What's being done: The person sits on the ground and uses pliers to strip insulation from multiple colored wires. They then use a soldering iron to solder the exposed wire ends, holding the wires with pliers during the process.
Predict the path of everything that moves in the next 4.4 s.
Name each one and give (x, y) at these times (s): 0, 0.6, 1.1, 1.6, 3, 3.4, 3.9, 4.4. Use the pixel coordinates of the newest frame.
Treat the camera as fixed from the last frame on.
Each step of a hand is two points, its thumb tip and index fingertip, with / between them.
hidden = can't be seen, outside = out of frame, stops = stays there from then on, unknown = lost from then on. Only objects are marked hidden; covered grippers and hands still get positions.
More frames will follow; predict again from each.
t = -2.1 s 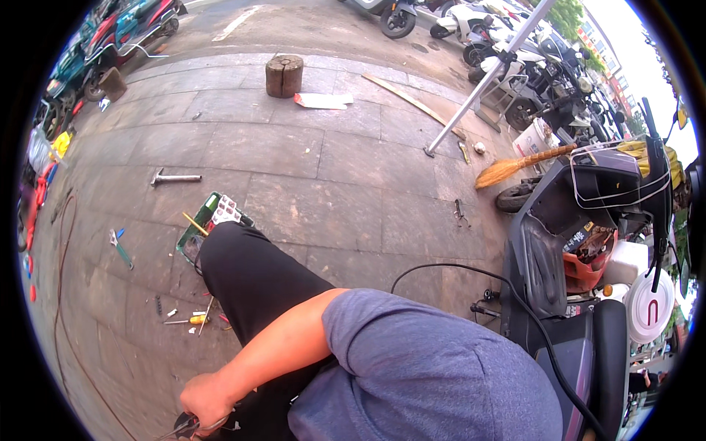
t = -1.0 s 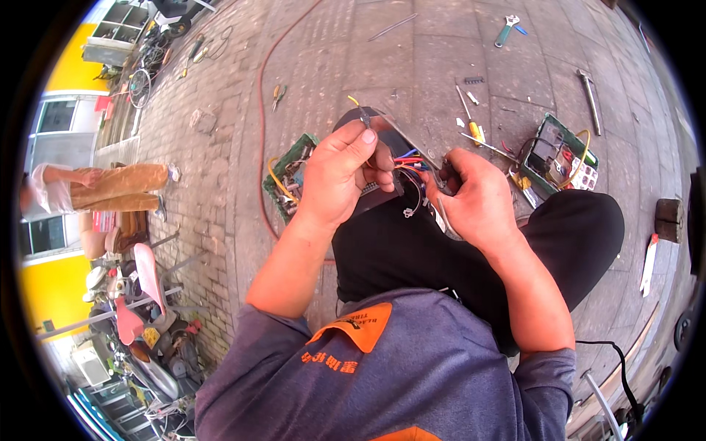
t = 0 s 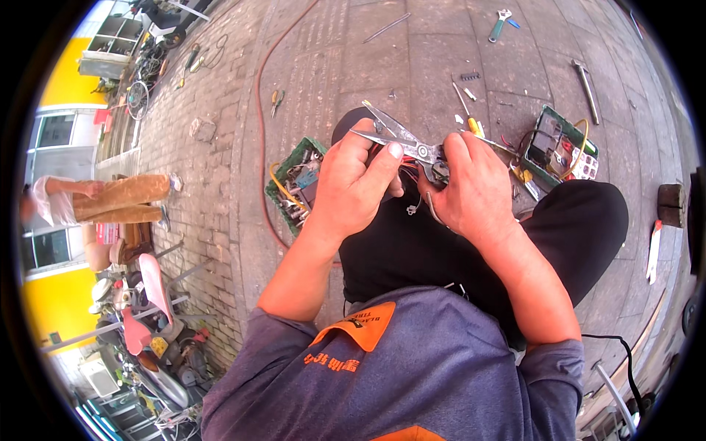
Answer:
large metal scissors: (422, 151) (428, 150) (430, 150) (429, 151) (429, 154) (433, 153) (439, 148) (438, 156)
left hand: (395, 145)/(396, 152) (406, 137)/(398, 146) (411, 139)/(405, 143) (405, 137)/(396, 149) (408, 140)/(402, 150) (414, 140)/(404, 150) (379, 125)/(399, 135) (381, 126)/(389, 120)
right hand: (429, 180)/(450, 153) (426, 175)/(455, 162) (429, 176)/(459, 161) (425, 175)/(457, 163) stops

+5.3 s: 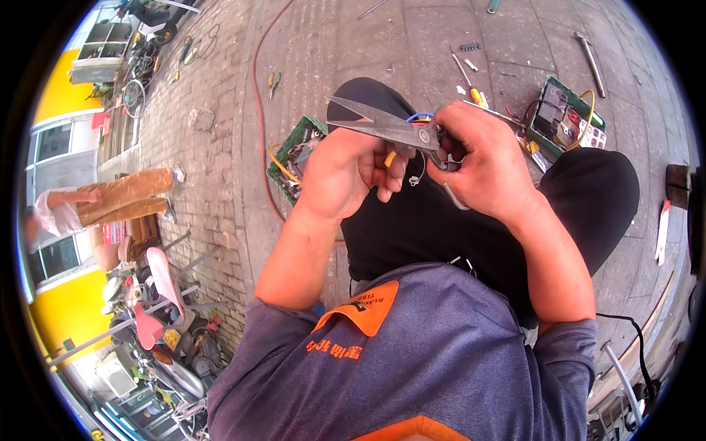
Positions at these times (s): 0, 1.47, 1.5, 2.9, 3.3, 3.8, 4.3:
large metal scissors: (422, 136) (438, 124) (438, 124) (478, 108) (479, 105) (480, 105) (468, 111)
controller box with colored wires: (406, 158) (405, 153) (405, 153) (409, 142) (345, 161) (344, 161) (335, 161)
left hand: (363, 118)/(403, 147) (387, 124)/(400, 124) (386, 124)/(399, 125) (389, 113)/(402, 118) (430, 129)/(427, 129) (431, 137)/(438, 148) (420, 130)/(432, 135)
right hand: (437, 160)/(443, 136) (435, 144)/(469, 128) (434, 147)/(468, 130) (447, 126)/(465, 130) (441, 126)/(446, 129) (446, 128)/(446, 131) (442, 136)/(452, 135)

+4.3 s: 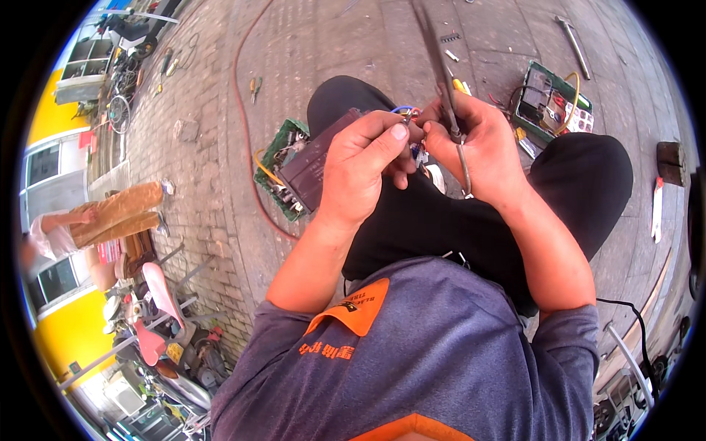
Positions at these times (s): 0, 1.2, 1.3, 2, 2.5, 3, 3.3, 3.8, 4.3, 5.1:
large metal scissors: (448, 101) (432, 117) (431, 117) (431, 117) (430, 114) (391, 110) (403, 101) (424, 100) (435, 95) (420, 121)
controller box with colored wires: (316, 163) (301, 173) (300, 173) (297, 175) (295, 173) (369, 140) hidden hidden hidden (383, 145)
left hand: (399, 125)/(412, 129) (389, 113)/(385, 100) (388, 114)/(384, 103) (384, 114)/(385, 110) (380, 113)/(380, 103) (335, 89)/(348, 82) (326, 87)/(331, 87) (339, 79)/(334, 80) (398, 64)/(398, 62) (366, 101)/(372, 81)
right hand: (422, 129)/(433, 128) (445, 143)/(464, 116) (442, 140)/(463, 117) (439, 140)/(461, 119) (437, 136)/(457, 119) (407, 134)/(431, 119) (406, 129)/(432, 119) (416, 117)/(440, 112) (422, 117)/(443, 110) (428, 146)/(449, 129)

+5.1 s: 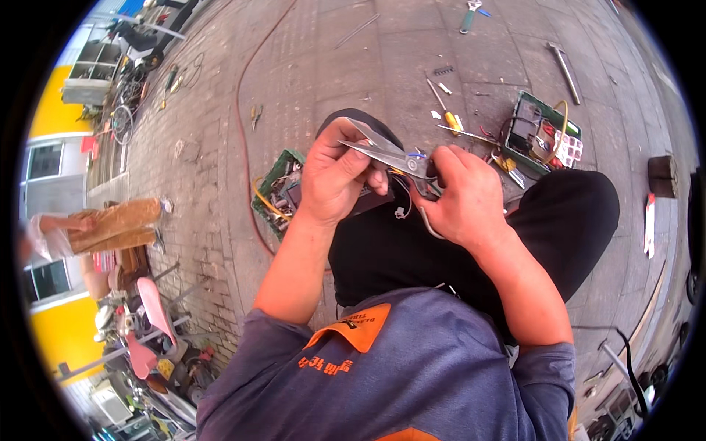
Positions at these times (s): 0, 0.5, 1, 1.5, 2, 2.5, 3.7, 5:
large metal scissors: (411, 164) (408, 169) (411, 171) (417, 162) (417, 167) (412, 174) (440, 146) (441, 157)
left hand: (360, 149)/(366, 129) (351, 162)/(360, 140) (354, 159)/(362, 139) (351, 149)/(362, 142) (356, 156)/(363, 138) (357, 162)/(360, 144) (372, 159)/(373, 150) (386, 178)/(384, 175)
right hand: (419, 188)/(438, 172) (417, 192)/(435, 170) (418, 191)/(438, 172) (420, 182)/(445, 170) (422, 186)/(448, 173) (415, 197)/(439, 178) (411, 180)/(425, 185) (409, 180)/(416, 170)

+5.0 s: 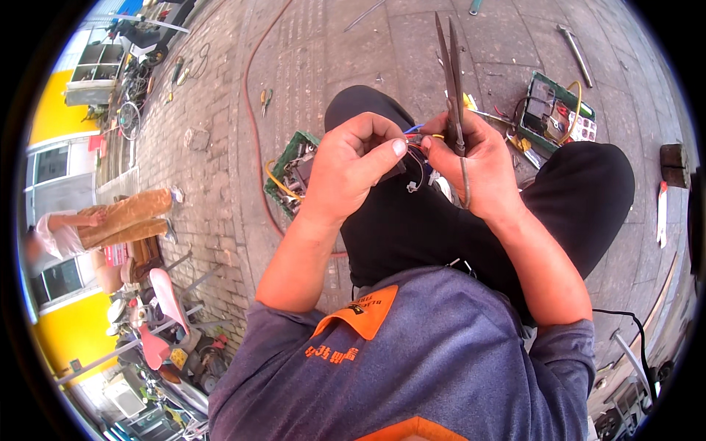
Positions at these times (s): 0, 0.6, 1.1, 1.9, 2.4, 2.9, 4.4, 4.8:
large metal scissors: (457, 123) (429, 134) (431, 134) (429, 143) (447, 144) (469, 128) (423, 157) (428, 148)
controller box with colored wires: (405, 159) (321, 176) (327, 173) (328, 171) (337, 168) (338, 167) (336, 176) (334, 170)
left hand: (402, 142)/(400, 141) (414, 150)/(410, 141) (417, 156)/(413, 149) (420, 159)/(415, 152) (425, 149)/(423, 154) (424, 149)/(419, 155) (432, 151)/(424, 156) (432, 153)/(432, 158)
right hand: (425, 146)/(432, 136) (435, 154)/(440, 134) (437, 154)/(445, 130) (437, 162)/(444, 141) (439, 149)/(449, 128) (437, 140)/(448, 131) (442, 152)/(448, 138) (442, 152)/(451, 138)

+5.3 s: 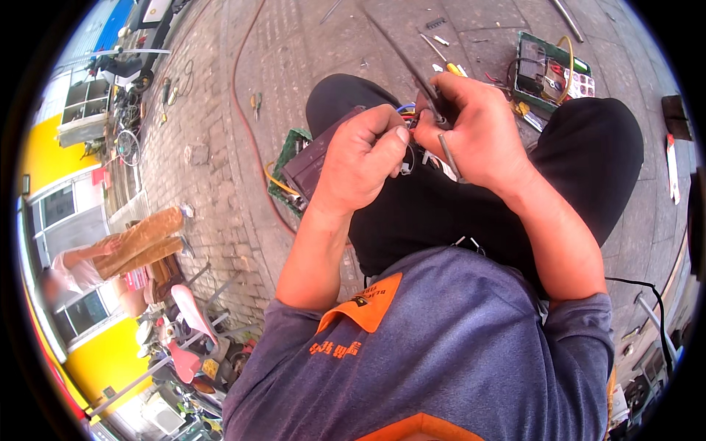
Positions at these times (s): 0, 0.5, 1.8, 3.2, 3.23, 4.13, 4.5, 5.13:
large metal scissors: (431, 101) (439, 94) (432, 110) (437, 136) (434, 136) (414, 138) stops
controller box with colored wires: (312, 161) (312, 161) (312, 161) (372, 149) (372, 149) (302, 174) stops
left hand: (404, 131)/(401, 145) (397, 128)/(394, 145) (398, 129)/(401, 138) (336, 100)/(355, 112) (336, 100)/(355, 112) (365, 108)/(379, 120) (363, 107)/(379, 121) (377, 111)/(388, 124)
right hand: (419, 125)/(437, 113) (418, 117)/(423, 111) (414, 131)/(426, 122) (431, 179)/(465, 165) (428, 179)/(463, 166) (393, 164)/(406, 149) (395, 168)/(424, 156) (399, 167)/(419, 145)

